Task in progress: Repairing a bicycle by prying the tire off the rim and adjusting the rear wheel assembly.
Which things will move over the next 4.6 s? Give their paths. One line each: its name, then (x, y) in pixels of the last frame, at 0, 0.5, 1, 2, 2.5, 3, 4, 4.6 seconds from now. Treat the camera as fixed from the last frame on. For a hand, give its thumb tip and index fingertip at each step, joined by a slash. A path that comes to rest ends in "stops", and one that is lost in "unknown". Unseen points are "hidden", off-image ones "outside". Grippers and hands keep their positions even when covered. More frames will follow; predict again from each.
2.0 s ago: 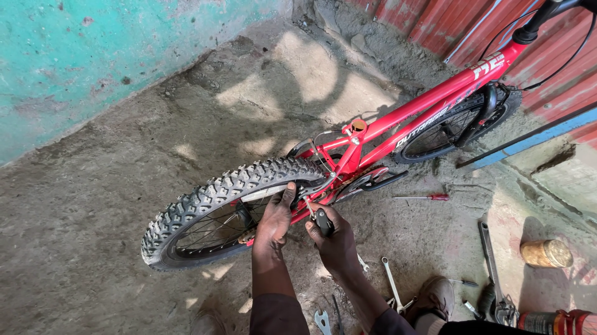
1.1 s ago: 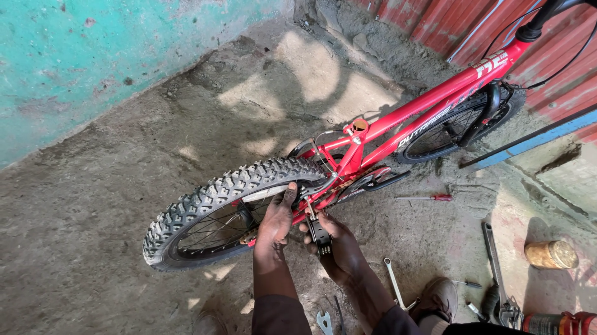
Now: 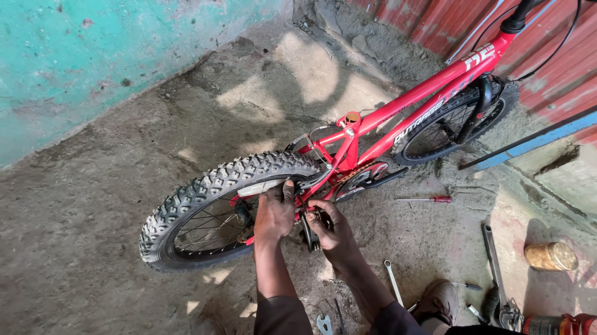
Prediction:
red bicycle: (349, 154) (355, 161) (353, 164) (356, 164) (359, 165) (359, 160) (340, 156) (369, 144)
folding hex key multi-tool: (311, 232) (314, 247) (317, 227) (313, 226) (318, 224) (318, 232) hidden hidden
long thin screwdriver with red handle: (427, 199) (427, 199) (427, 199) (427, 199) (427, 199) (427, 199) (413, 199) (408, 250)
left hand: (264, 192)/(268, 193) (285, 214)/(290, 197) (286, 217)/(295, 189) (291, 219)/(297, 192) (274, 199)/(279, 200) (297, 192)/(297, 200) (272, 186)/(279, 189) (299, 174)/(305, 185)
right hand: (309, 221)/(307, 207) (321, 224)/(310, 229) (309, 223)/(311, 218) (301, 238)/(316, 208) (308, 233)/(310, 231) (306, 233)/(309, 229) (416, 208)/(415, 193) (412, 229)/(408, 228)

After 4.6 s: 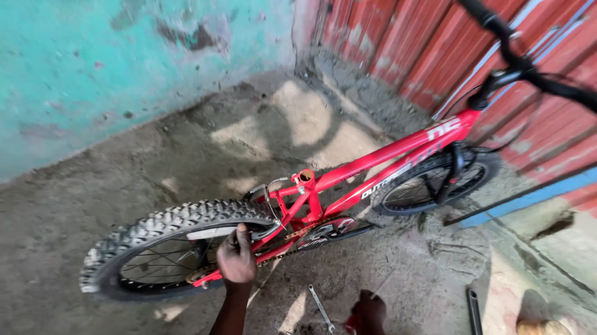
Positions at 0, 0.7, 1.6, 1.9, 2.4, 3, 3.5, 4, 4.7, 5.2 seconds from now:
red bicycle: (312, 202) (292, 214) (298, 223) (308, 221) (312, 239) (308, 223) (312, 229) (309, 229) (310, 214) (312, 226)
long thin screwdriver with red handle: (367, 303) (570, 218) (593, 234) outside (581, 206) (505, 231) outside outside outside outside
left hand: (242, 228)/(251, 237) (232, 236)/(228, 241) (209, 256)/(216, 243) (182, 256)/(177, 211) (199, 280)/(188, 265) (196, 273)/(188, 259) (210, 269)/(202, 249) (209, 269)/(203, 249) (216, 251)/(213, 232) (213, 267)/(208, 240)
right hand: (371, 282)/(369, 280) outside/(587, 185) outside outside outside (504, 233)/(496, 221) outside outside outside outside

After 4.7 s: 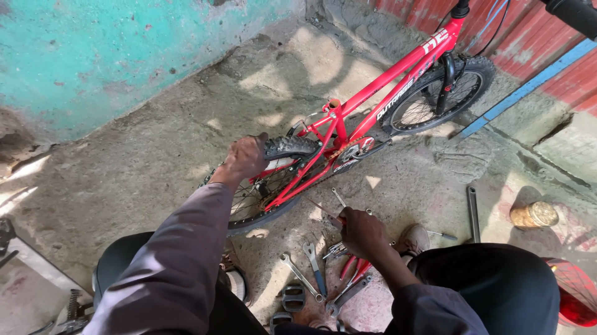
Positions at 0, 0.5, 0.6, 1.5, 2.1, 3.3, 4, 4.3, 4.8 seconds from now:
long thin screwdriver with red handle: (330, 214) (328, 205) (325, 209) (340, 208) (337, 180) (327, 192) (324, 196) stops
left hand: (264, 160)/(260, 146) (266, 163)/(260, 144) (266, 164)/(260, 145) (279, 149)/(257, 139) (278, 152)/(257, 128) (287, 170)/(289, 161) stops
right hand: (347, 228)/(344, 219) (344, 223)/(342, 215) (344, 223)/(341, 215) (343, 217)/(343, 213) (338, 207)/(348, 200) (334, 211)/(344, 204) (336, 215)/(342, 207) stops

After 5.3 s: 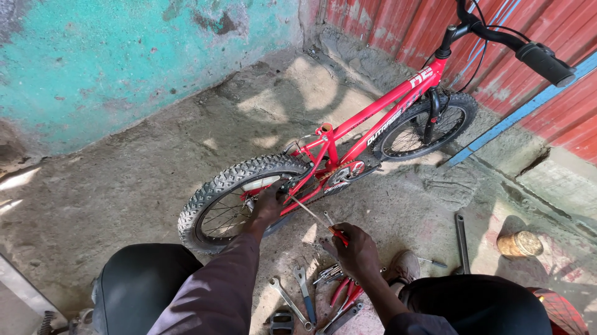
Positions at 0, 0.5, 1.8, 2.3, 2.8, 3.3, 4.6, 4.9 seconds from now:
long thin screwdriver with red handle: (325, 223) (321, 224) (325, 224) (374, 244) (320, 287) (283, 282) stops
screwdriver with tapered orange-red handle: (352, 299) (352, 299) (352, 299) (352, 299) (352, 299) (355, 308) (328, 224) (329, 223)
left hand: (279, 183)/(282, 185) (282, 198)/(288, 183) (285, 200)/(290, 186) (288, 198)/(289, 186) stops
right hand: (326, 243)/(336, 230) (328, 242)/(329, 231) (334, 240)/(339, 237) (363, 243)/(364, 249) (317, 288)/(321, 291) (366, 296)/(377, 296) (339, 238)/(337, 227) (338, 238)/(336, 227)

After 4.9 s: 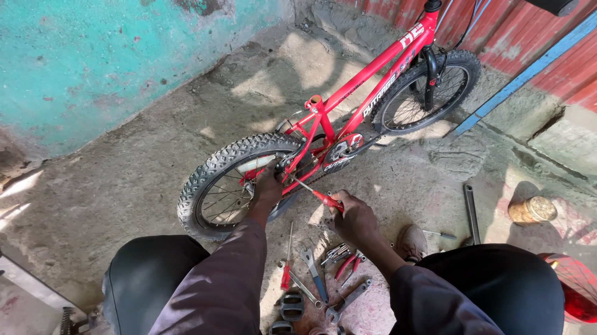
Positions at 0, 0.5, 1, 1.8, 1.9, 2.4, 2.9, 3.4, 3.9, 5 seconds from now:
screwdriver with tapered orange-red handle: (322, 196) (322, 197) (319, 198) (319, 204) (321, 199) (320, 205) (317, 207) (318, 201) stops
right hand: (332, 211)/(331, 201) (329, 210)/(327, 201) (331, 206)/(329, 209) (324, 215)/(330, 215) (330, 211)/(335, 210) (323, 220)/(331, 219) (325, 213)/(324, 223) (326, 211)/(328, 213) (327, 220)/(330, 213) (328, 214)/(329, 209)

